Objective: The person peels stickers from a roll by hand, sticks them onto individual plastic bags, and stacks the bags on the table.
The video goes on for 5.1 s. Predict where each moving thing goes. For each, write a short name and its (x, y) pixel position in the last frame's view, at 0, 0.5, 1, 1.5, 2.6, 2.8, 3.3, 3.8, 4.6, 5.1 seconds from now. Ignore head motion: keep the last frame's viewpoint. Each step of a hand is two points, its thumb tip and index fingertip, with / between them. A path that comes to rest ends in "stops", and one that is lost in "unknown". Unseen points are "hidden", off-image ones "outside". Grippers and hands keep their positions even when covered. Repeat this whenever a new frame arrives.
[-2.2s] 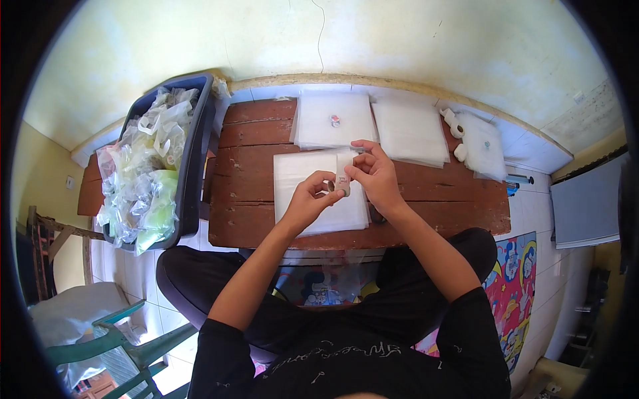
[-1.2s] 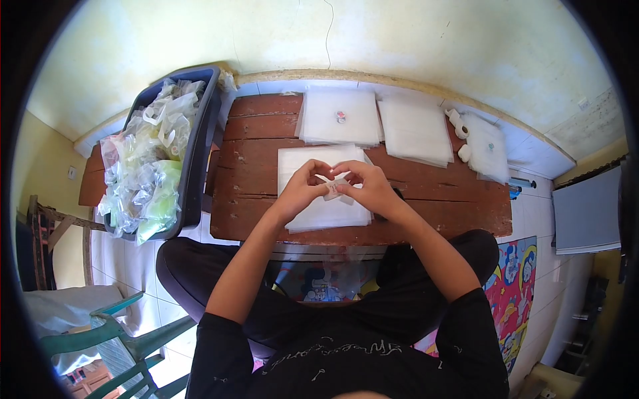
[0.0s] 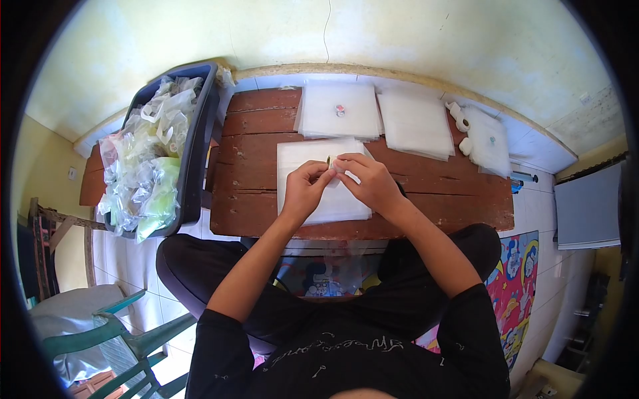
white sticker roll: (333, 165) (331, 168) (329, 170) (318, 172) (262, 167) stops
pink sticker: (337, 164) (336, 169) (337, 168) (342, 164) (330, 184) (328, 189) (322, 182) stops
left hand: (332, 171)/(333, 170) (334, 172)/(327, 177) (335, 170)/(324, 171) (331, 173)/(323, 166) (324, 177)/(322, 172) (325, 184)/(322, 172) (319, 178)/(315, 163) (320, 179)/(319, 165) (313, 191)/(315, 177) (314, 188)/(313, 176)
right hand: (341, 174)/(339, 165) (342, 174)/(340, 166) (342, 174)/(341, 168) (349, 168)/(350, 163) (341, 191)/(337, 184) (340, 198)/(336, 190) (330, 193)/(333, 181) (330, 180)/(331, 181) (325, 181)/(330, 187) (322, 183)/(326, 188)

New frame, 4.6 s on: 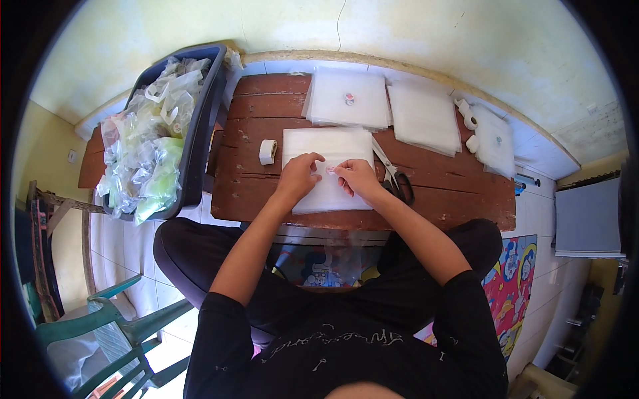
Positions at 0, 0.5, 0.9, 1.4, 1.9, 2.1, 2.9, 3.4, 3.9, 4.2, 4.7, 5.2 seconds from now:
clear plastic bag: (329, 171) (329, 171) (329, 171) (329, 171) (329, 171) (333, 169) (362, 136) (391, 119) (358, 89) (353, 96) stops
pink sticker: (330, 170) (327, 171) (327, 170) (327, 170) (331, 171) (331, 171) hidden hidden (359, 99) (350, 99) stops
left hand: (319, 178)/(321, 164) (320, 175)/(320, 163) (325, 171)/(320, 162) (324, 168)/(320, 159) (332, 184)/(328, 161) (336, 181)/(332, 161) (317, 141)/(310, 134) (338, 136)/(355, 147) (330, 103)/(327, 98) (321, 101)/(317, 97) (318, 101)/(308, 94) (301, 155)/(296, 150)
right hand: (332, 169)/(336, 175) (328, 170)/(332, 176) (329, 170)/(333, 176) (335, 175)/(338, 166) (356, 167)/(371, 143) (361, 164)/(374, 140) (387, 118)/(380, 126) (414, 105)/(405, 113) (394, 88)/(390, 93) (385, 98)/(384, 103) (380, 100)/(384, 99) (319, 151)/(319, 147)

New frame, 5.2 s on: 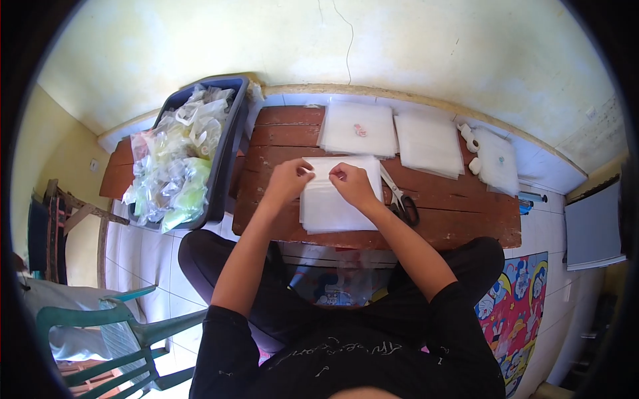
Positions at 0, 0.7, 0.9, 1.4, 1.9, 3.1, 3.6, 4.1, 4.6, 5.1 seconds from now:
white sticker roll: (286, 175) (288, 172) (299, 168) (338, 176) (360, 163) (330, 173) (341, 173) (343, 172) (342, 177) (339, 180)
round teal sticker: hidden hidden hidden hidden (353, 162) (330, 165) (342, 168) (347, 168) (348, 173) (347, 174)
left hand: (316, 180)/(312, 175) (294, 176)/(283, 166) (303, 173)/(295, 161) (341, 181)/(334, 170) (364, 205)/(356, 200) (328, 178)/(331, 162) (337, 175)/(341, 161) (346, 179)/(345, 162) (347, 185)/(343, 171) (347, 183)/(343, 173)
right hand: (332, 176)/(332, 173) (298, 190)/(294, 172) (309, 182)/(307, 161) (347, 182)/(350, 168) (362, 173)/(359, 164) (360, 192)/(351, 187) (345, 183)/(351, 169) (350, 178)/(349, 160) (351, 182)/(350, 170) (352, 177)/(350, 173)

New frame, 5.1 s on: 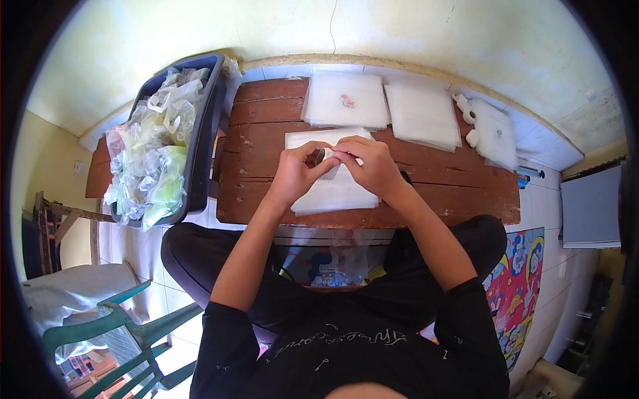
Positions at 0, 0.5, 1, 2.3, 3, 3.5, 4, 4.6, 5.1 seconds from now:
white sticker roll: (326, 157) (323, 153) (320, 155) (272, 152) stops
clear plastic bag: (332, 181) (332, 181) (332, 181) (332, 181) (332, 181) (332, 181) (332, 181) (333, 169) (349, 144)
round teal sticker: (334, 150) (333, 151) (333, 155) (332, 170) (329, 172) (331, 173) (331, 173) (339, 168) (352, 144)
left hand: (334, 161)/(330, 149) (332, 161)/(330, 145) (332, 161)/(330, 146) (313, 175)/(316, 157) (311, 178)/(320, 164) (314, 176)/(320, 164) (316, 178)/(319, 156) (314, 174)/(313, 153) (318, 155)/(310, 137)
right hand: (340, 154)/(338, 149) (340, 158)/(339, 154) (342, 156)/(343, 153) (337, 181)/(338, 179) (336, 183)/(336, 181) (331, 188)/(333, 180) (359, 164)/(370, 143) (374, 147)/(377, 146) (388, 121)/(381, 128)

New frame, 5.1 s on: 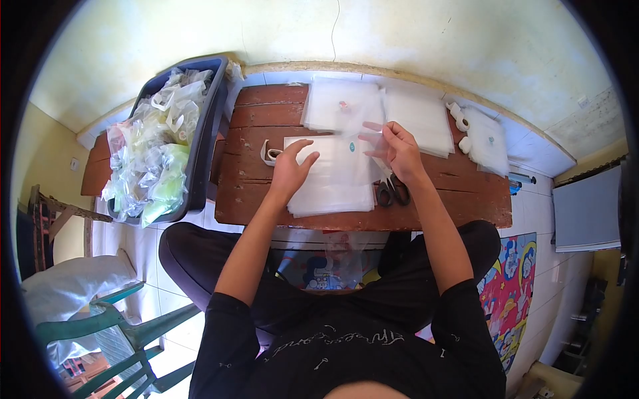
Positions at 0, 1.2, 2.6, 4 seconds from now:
white sticker roll: (271, 156) (271, 156) (271, 156) (344, 162)
clear plastic bag: (353, 143) (357, 104) (348, 104) (348, 104)
round teal sticker: (351, 147) (358, 102) (349, 105) (349, 105)
left hand: (317, 158)/(310, 140) (325, 101)/(315, 86) (287, 145)/(285, 135) (348, 178)/(342, 148)
right hand: (386, 126)/(379, 133) (394, 95)/(391, 94) (319, 162)/(318, 154) (352, 170)/(350, 157)

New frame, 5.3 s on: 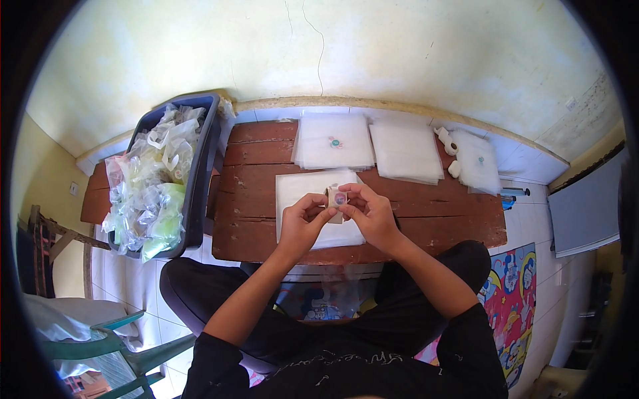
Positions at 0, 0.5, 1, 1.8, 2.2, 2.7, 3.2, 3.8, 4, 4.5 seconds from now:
white sticker roll: (336, 198) (333, 204) (333, 207) (329, 209) (333, 206) (335, 205) (334, 199) (334, 198) (335, 199) (333, 203)
left hand: (333, 210)/(329, 203) (333, 208)/(334, 209) (336, 214)/(331, 219) (339, 219)/(329, 217) (339, 217)/(325, 210) (340, 222)/(329, 215) (337, 212)/(332, 205) (333, 211)/(330, 203) (337, 214)/(336, 205) (338, 219)/(339, 209)
right hand: (342, 209)/(341, 188) (337, 214)/(336, 197) (340, 214)/(338, 207) (343, 217)/(342, 211) (342, 213)/(339, 198) (343, 216)/(338, 202) (344, 209)/(342, 197) (343, 210)/(343, 196) (344, 208)/(342, 195) (343, 213)/(339, 200)

